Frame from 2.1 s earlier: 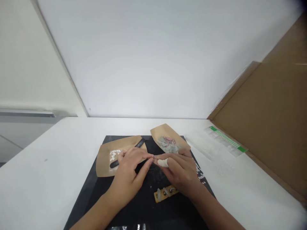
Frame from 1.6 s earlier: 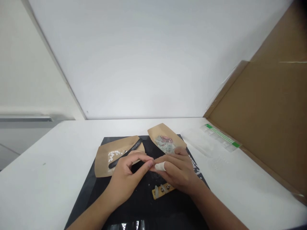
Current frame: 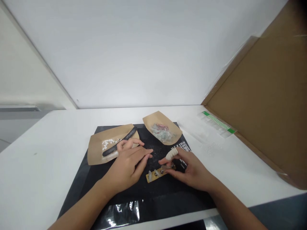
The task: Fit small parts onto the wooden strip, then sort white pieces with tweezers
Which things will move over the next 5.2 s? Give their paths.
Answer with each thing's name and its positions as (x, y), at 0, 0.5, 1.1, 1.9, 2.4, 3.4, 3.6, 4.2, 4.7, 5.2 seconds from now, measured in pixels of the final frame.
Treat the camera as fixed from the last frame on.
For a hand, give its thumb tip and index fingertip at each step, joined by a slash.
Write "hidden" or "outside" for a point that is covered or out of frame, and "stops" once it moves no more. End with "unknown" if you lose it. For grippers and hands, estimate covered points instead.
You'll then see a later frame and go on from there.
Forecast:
left hand: (146, 156)/(154, 153) (156, 170)/(162, 164) (157, 168)/(163, 169) (160, 174)/(161, 173) (161, 177)/(165, 173) (162, 174)/(163, 175) (162, 174)/(163, 175) (163, 177)/(162, 176) (162, 176)/(163, 175) (163, 181)/(163, 174)
right hand: (167, 171)/(166, 161) (167, 170)/(169, 166) (166, 174)/(168, 169) (166, 171)/(168, 169) (165, 172)/(168, 170) (168, 175)/(168, 160) (173, 166)/(169, 161) (168, 171)/(169, 165) (170, 175)/(168, 174) (172, 174)/(168, 176)

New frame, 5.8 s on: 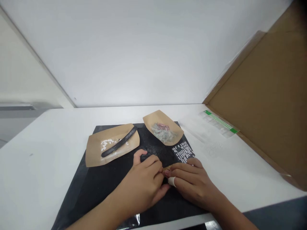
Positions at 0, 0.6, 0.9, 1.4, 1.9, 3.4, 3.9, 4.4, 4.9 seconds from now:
left hand: (170, 182)/(163, 179) (170, 183)/(163, 180) (168, 180)/(163, 178) (165, 176)/(164, 178) (163, 181)/(160, 172) (159, 180)/(157, 176) (162, 185)/(157, 176) (143, 153)/(143, 162) (136, 149)/(143, 146)
right hand: (172, 177)/(175, 184) (171, 175)/(175, 184) (171, 176)/(171, 180) (170, 176)/(171, 180) (168, 177)/(171, 181) (166, 179)/(172, 181) (173, 170)/(174, 169) (165, 135)/(165, 129) (168, 132)/(169, 132)

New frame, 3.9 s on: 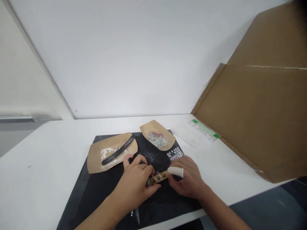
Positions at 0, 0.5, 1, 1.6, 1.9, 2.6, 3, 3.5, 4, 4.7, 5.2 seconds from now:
black curved nail file: (119, 151) (119, 151) (119, 151) (119, 151) (119, 151) (119, 151) (121, 149) (123, 149) (126, 143) (130, 152) (139, 157)
paper tray of small white pieces: (112, 153) (112, 153) (112, 153) (112, 153) (112, 153) (112, 153) (112, 153) (114, 151) (113, 151) (123, 153) (125, 154)
translucent artificial nail tip: hidden hidden (162, 138) (157, 144) (151, 151) (147, 150) (150, 146) (150, 145) (151, 144) (153, 142) (155, 139)
left hand: (160, 186)/(155, 177) (142, 155)/(142, 164) (137, 152)/(142, 150) (143, 156)/(148, 150) (147, 155)/(149, 152) (145, 152)/(148, 153) (129, 145)/(128, 142) (124, 148)/(123, 150) (128, 145)/(129, 140) (135, 164)/(135, 163) (143, 175)/(143, 179)
right hand: (168, 171)/(169, 169) (161, 141)/(160, 136) (163, 138)/(164, 139) (156, 144)/(159, 142) (150, 154)/(155, 147) (148, 150)/(149, 153) (152, 146)/(154, 149) (153, 144)/(157, 149) (153, 144)/(156, 146) (154, 142)/(160, 145) (156, 140)/(160, 142)

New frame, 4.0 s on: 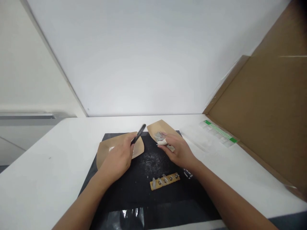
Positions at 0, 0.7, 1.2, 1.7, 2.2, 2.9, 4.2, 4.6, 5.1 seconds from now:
black curved nail file: (132, 142) (136, 151) (145, 158) (147, 159) (146, 153) (131, 141) (145, 148) stops
paper tray of small white pieces: (120, 150) (130, 152) stops
translucent artificial nail tip: (157, 145) (159, 144) (162, 141) (163, 137) (163, 137) (162, 138) (151, 144) (149, 143) (151, 141)
left hand: (134, 145)/(135, 140) (140, 165)/(141, 163) (148, 177)/(148, 181) (149, 176)/(147, 182) (149, 165)/(149, 167) (135, 149)/(134, 148) (146, 152)/(149, 157) (147, 153)/(148, 164) (145, 154)/(145, 166)
right hand: (160, 146)/(163, 148) (161, 144)/(167, 147) (163, 142)/(167, 144) (165, 138)/(166, 138) (166, 138)/(167, 139) (164, 140)/(166, 140) (155, 144)/(156, 148) stops

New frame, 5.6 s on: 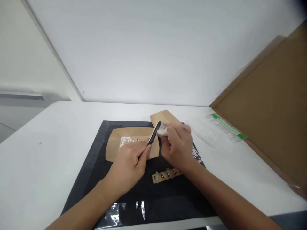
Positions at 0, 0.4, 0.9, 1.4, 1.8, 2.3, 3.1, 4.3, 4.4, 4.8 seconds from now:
black curved nail file: (150, 142) (148, 142) (150, 141) (152, 137) (144, 134) (140, 140) (147, 141) stops
translucent artificial nail tip: (157, 134) (154, 136) (155, 134) (153, 137) (159, 131) (161, 135) (156, 145) (159, 150) (160, 151) (170, 154)
left hand: (149, 147)/(147, 160) (149, 146)/(147, 160) (149, 147)/(152, 152) (143, 148)/(150, 137) (140, 140)/(143, 129) (142, 139)/(140, 130) (155, 146)/(152, 142) (160, 148)/(145, 131) (160, 148)/(143, 129) (154, 149)/(153, 143)
right hand: (161, 135)/(162, 142) (161, 134)/(162, 141) (161, 136)/(162, 143) (157, 138)/(160, 146) (163, 132)/(168, 139) (165, 136)/(172, 143) (162, 146)/(168, 154) (159, 161)/(162, 145) (160, 161)/(162, 145) (171, 163)/(173, 152)

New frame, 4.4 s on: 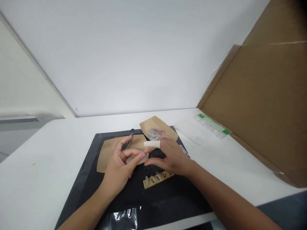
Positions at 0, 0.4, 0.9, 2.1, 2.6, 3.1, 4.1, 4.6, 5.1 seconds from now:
translucent artificial nail tip: (146, 155) (154, 157) (167, 172) (164, 174) (165, 174) hidden hidden (164, 175) (164, 175)
left hand: (144, 152)/(131, 137) (140, 154)/(140, 149) (142, 159)/(152, 158) (161, 184)/(166, 178) (164, 187)/(167, 176) (168, 186)/(168, 175) (168, 182)/(169, 171) (137, 153)/(144, 142) (126, 145)/(122, 127)
right hand: (145, 164)/(146, 149) (155, 165)/(157, 154) (169, 182)/(167, 168) (167, 182)/(165, 169) (170, 187)/(164, 169) (166, 160)/(169, 156) (167, 145)/(168, 144) (172, 133)/(168, 135) (164, 142)/(164, 136)

